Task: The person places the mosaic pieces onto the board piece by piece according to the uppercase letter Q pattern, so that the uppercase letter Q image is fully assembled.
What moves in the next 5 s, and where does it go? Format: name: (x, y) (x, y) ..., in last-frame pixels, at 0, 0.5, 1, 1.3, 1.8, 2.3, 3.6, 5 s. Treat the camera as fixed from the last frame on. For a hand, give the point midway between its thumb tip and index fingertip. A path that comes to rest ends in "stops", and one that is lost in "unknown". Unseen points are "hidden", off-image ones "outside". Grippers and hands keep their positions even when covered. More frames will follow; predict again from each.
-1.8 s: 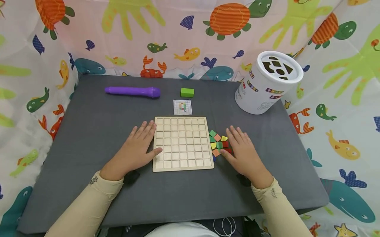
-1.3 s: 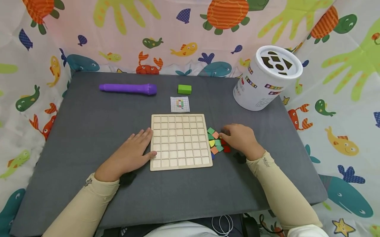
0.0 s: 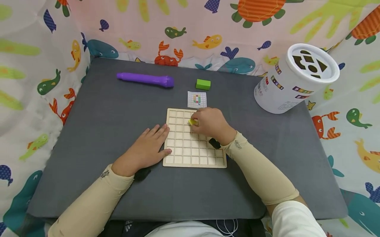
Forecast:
red square tile: (240, 144) (240, 144) (240, 144) (240, 144) (239, 144) (243, 143) (194, 120) (195, 121)
right hand: (195, 123) (187, 122) (211, 114) (231, 130) (240, 143) (243, 144) (197, 124) (229, 144)

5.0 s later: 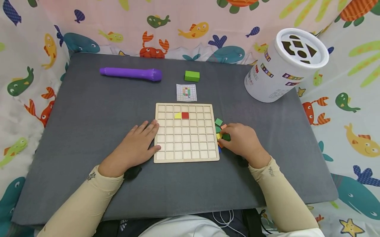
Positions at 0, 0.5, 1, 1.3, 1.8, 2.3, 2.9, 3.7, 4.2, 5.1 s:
yellow quarter-circle tile: (219, 136) (222, 135) (223, 136) (224, 136) (209, 126) (192, 116) stops
orange square tile: (224, 126) (224, 126) (224, 126) (224, 126) hidden hidden hidden (226, 126) (228, 127) (217, 120)
right hand: (221, 138) (226, 139) (228, 138) (228, 139) (211, 126) (196, 117) (194, 118) (228, 129) (229, 130) (216, 121)

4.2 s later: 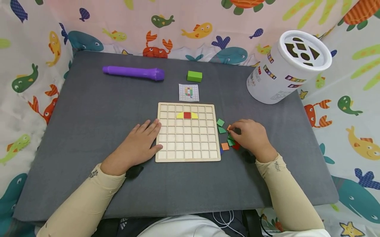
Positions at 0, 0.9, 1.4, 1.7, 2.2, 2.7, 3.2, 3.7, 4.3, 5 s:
orange square tile: (230, 128) (219, 120) (186, 122) (180, 123) stops
orange square tile: (225, 146) (225, 146) (225, 146) (225, 146) (225, 146) (225, 146) (226, 147) (222, 139) (187, 131) (180, 130)
right hand: (231, 131) (219, 122) (186, 124) (180, 124) (188, 122) (226, 129) (224, 149) (220, 140) (187, 133) (181, 133)

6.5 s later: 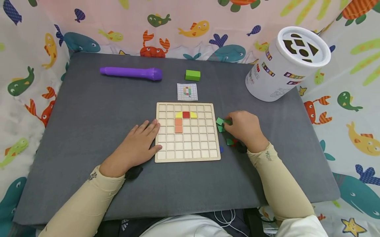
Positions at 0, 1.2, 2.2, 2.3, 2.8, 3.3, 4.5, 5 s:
green square tile: (228, 122) (194, 121) stops
green square tile: (220, 121) (219, 121) (216, 121) (205, 127) (193, 129) stops
red square tile: (235, 142) (235, 142) (235, 142) (235, 142) (235, 142) (235, 142) (185, 137) (188, 137)
right hand: (225, 122) (217, 119) (216, 123) (209, 126) (196, 130) (229, 128) (188, 139) (222, 118)

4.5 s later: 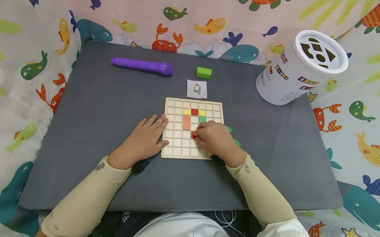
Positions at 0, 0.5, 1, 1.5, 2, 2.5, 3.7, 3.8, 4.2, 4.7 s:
green quarter-circle tile: (230, 129) (230, 129) (231, 128) (231, 129) (223, 127) (189, 138) (187, 133) stops
green quarter-circle tile: (237, 142) (237, 142) (237, 142) (237, 142) (237, 142) (237, 142) (237, 142) (238, 143) (238, 144) (207, 136)
right hand: (197, 136) (233, 118) (230, 127) (230, 129) (224, 126) (194, 137) (239, 139) (239, 143) (237, 144) (208, 138)

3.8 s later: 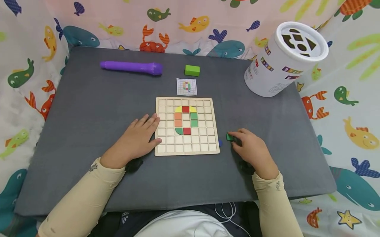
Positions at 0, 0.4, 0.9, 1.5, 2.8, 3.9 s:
green quarter-circle tile: (229, 138) (229, 138) (199, 132) (193, 131) stops
small blue tile: (221, 143) (221, 143) hidden hidden (220, 142) (194, 140)
right hand: (231, 137) (229, 138) (200, 134) (196, 133) (221, 139) (196, 140)

